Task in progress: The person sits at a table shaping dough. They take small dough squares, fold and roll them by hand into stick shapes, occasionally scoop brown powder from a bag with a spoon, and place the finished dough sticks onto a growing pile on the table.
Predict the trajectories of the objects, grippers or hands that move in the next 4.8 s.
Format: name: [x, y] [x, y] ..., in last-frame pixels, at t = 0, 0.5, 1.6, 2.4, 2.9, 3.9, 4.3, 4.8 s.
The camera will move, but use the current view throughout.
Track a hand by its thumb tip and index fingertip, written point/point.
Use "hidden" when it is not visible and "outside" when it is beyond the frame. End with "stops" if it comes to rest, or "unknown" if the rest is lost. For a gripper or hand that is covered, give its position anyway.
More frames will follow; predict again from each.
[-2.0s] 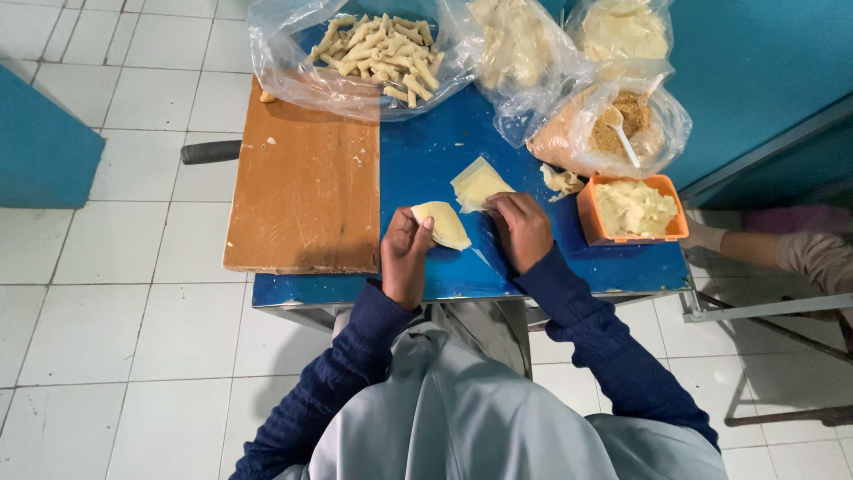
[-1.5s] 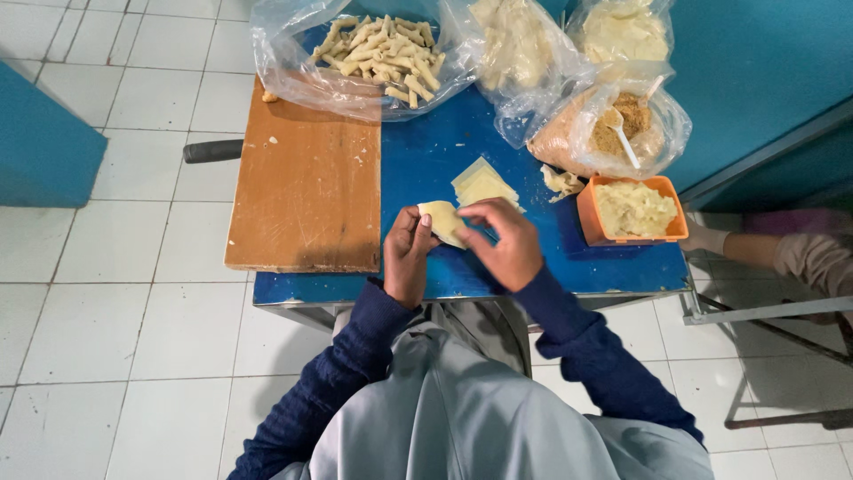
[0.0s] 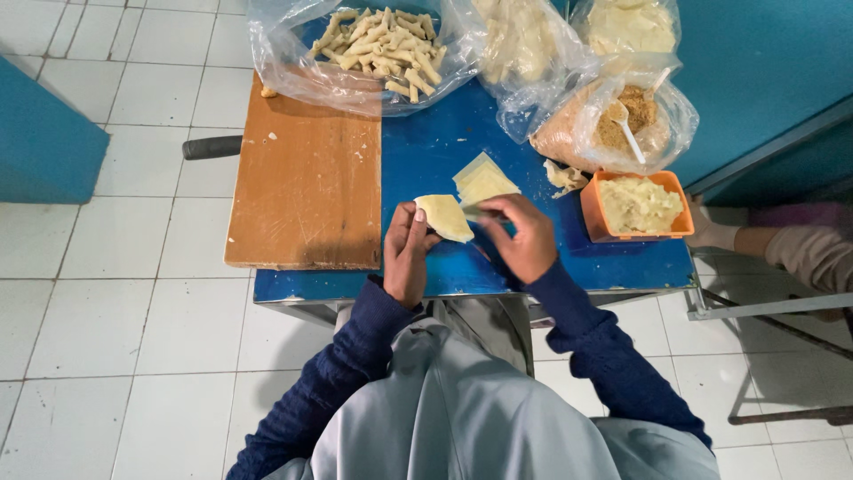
left hand: [420, 214]/[429, 213] [451, 226]/[442, 216] [445, 226]/[441, 227] [419, 215]/[423, 215] [433, 219]/[429, 220] [439, 223]/[436, 223] stops
right hand: [480, 221]/[480, 207] [459, 224]/[459, 219] [473, 218]/[468, 219] [500, 228]/[490, 218] [494, 230]/[486, 217] [523, 208]/[523, 204] [496, 229]/[488, 219] [483, 235]/[481, 219]

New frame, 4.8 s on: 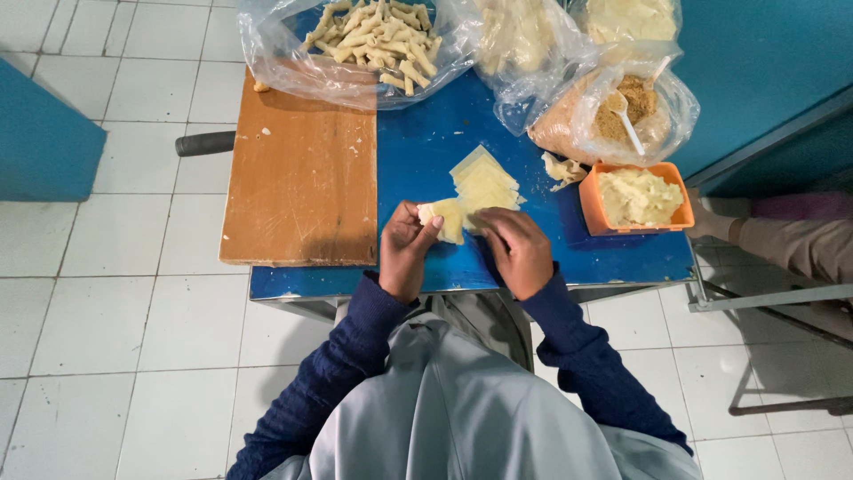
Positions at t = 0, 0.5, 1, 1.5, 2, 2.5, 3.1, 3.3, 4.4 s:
small stack of dough squares: [444, 219] [450, 228] [439, 219] [450, 220] [459, 228] [441, 231] [437, 239] [452, 242] hidden
thin dough square: hidden hidden hidden hidden hidden [513, 224] [486, 230] [489, 228] hidden
left hand: [438, 218]/[431, 216] [437, 221]/[427, 226] [426, 215]/[422, 219] [430, 219]/[433, 222] [457, 231]/[448, 223] [436, 227]/[424, 221] [438, 237]/[426, 224] [441, 237]/[427, 232] [474, 248]/[469, 223]
right hand: [482, 229]/[479, 213] [500, 216]/[500, 209] [503, 237]/[492, 225] [463, 250]/[472, 227] [474, 235]/[470, 234] [531, 214]/[533, 212] [499, 260]/[487, 247] [499, 259]/[489, 250] [498, 237]/[505, 238]

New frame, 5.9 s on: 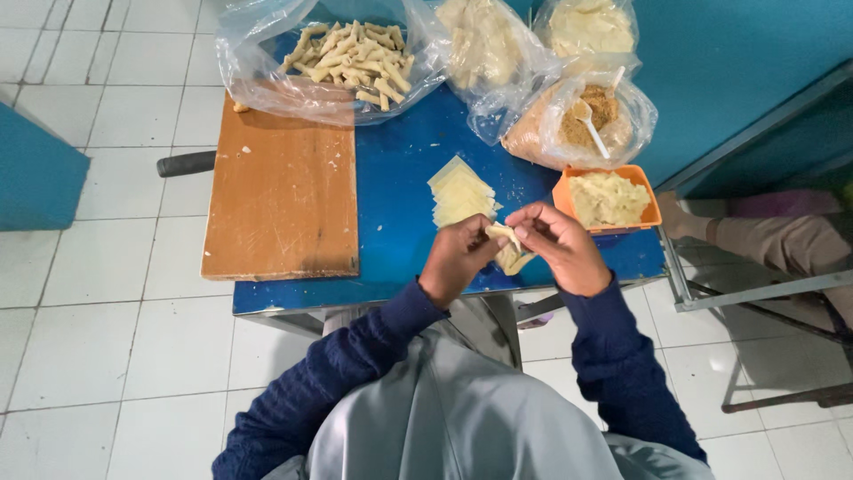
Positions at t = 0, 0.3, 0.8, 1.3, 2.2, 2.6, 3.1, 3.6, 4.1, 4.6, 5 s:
clump of dough scraps: [510, 248] [490, 243] [530, 233] [544, 227] [485, 257] [485, 260] [537, 181] stops
thin dough wrapper piece: hidden hidden hidden hidden hidden [466, 255] [442, 261] [462, 274] [471, 269] stops
left hand: [507, 241]/[493, 240] [481, 233]/[482, 236] [458, 204]/[459, 197] [542, 241]/[528, 236] [465, 230]/[473, 228] [481, 264]/[473, 268] [463, 269]/[447, 254] [459, 279]/[444, 255] [459, 295]/[468, 264] stops
right hand: [519, 229]/[509, 223] [503, 255]/[503, 228] [532, 238]/[536, 226] [545, 235]/[550, 222] [481, 269]/[480, 258] [497, 261]/[493, 260] [503, 216]/[509, 186] [477, 268]/[483, 262] [485, 262]/[486, 246] [571, 237]/[585, 216] [575, 236]/[590, 225]

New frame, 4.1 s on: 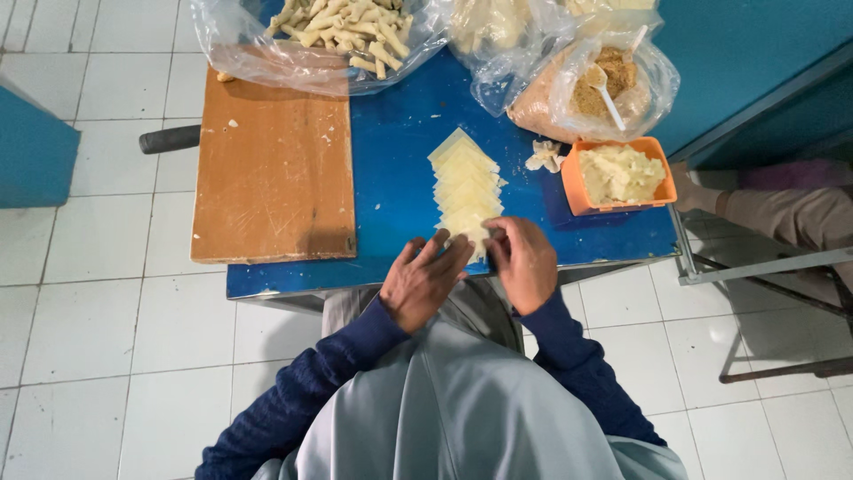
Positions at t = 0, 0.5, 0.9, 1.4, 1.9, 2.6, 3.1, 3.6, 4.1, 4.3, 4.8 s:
left hand: [461, 274]/[470, 242] [462, 276]/[472, 242] [461, 277]/[471, 242] [452, 272]/[466, 246] [462, 259]/[461, 216] [458, 249]/[459, 223] [467, 258]/[459, 223] [466, 231]/[459, 186] [465, 231]/[457, 186] [464, 229]/[456, 186] [467, 223]/[454, 189]
right hand: [488, 239]/[489, 223] [578, 213]/[593, 191] [582, 212]/[598, 201] [516, 231]/[481, 207] [510, 227]/[475, 202] [515, 216]/[468, 201] [510, 198]/[476, 174] [505, 200]/[468, 174] [499, 207]/[466, 176] [503, 200]/[461, 173] [509, 172]/[475, 142]

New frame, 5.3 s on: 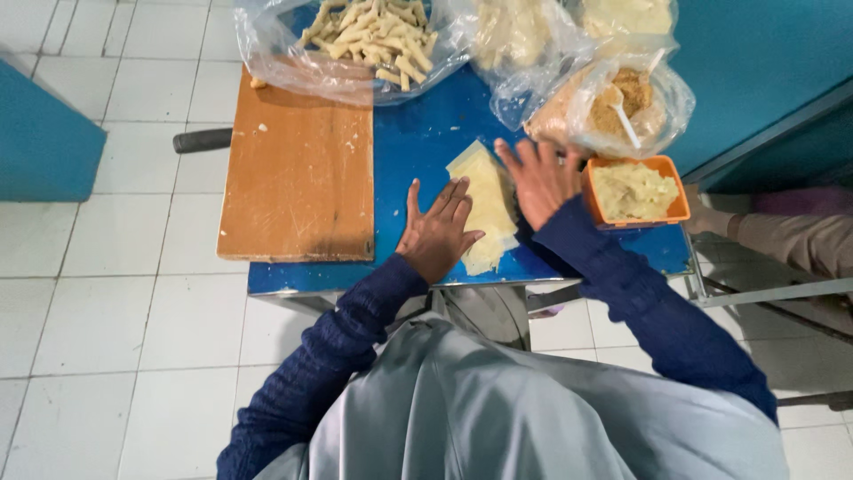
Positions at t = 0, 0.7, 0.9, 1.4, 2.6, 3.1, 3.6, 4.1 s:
white plastic spoon: [621, 113] [621, 113] [621, 113] [621, 113] [621, 113] [621, 113] [627, 116] [639, 134]
left hand: [481, 235]/[467, 202] [480, 235]/[466, 202] [480, 234]/[467, 201] [483, 225]/[466, 198] [486, 224]/[467, 200] [481, 214]/[466, 195] [466, 210]/[469, 194] [463, 243]/[449, 219]
right hand: [523, 167]/[497, 139] [594, 227]/[609, 217] [594, 225]/[615, 217] [508, 176]/[475, 156] [513, 173]/[474, 147] [602, 157]/[584, 141] [652, 141]/[649, 131] [668, 153]/[660, 142]

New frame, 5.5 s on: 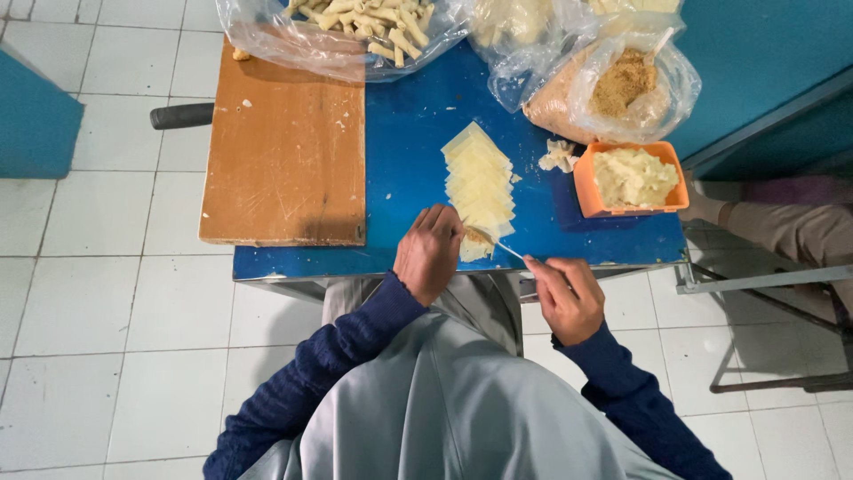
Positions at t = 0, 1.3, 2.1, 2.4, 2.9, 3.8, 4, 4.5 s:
white plastic spoon: [500, 244] [618, 101] stops
thin dough wrapper piece: [476, 247] [476, 245] [482, 243] [482, 241] [471, 240] [474, 231] stops
left hand: [457, 234]/[454, 230] [468, 262]/[472, 229] [469, 245]/[469, 237] [468, 251]/[469, 241] [458, 262]/[469, 230] [468, 228]/[469, 228] [469, 246]/[473, 230] [469, 236]/[470, 226]
right hand: [542, 270]/[528, 257] [501, 259]/[499, 247] [492, 271]/[492, 255] [488, 264]/[497, 242] [480, 244]/[484, 239] [478, 238]/[479, 234] [486, 235]/[486, 233] [481, 236]/[488, 229]

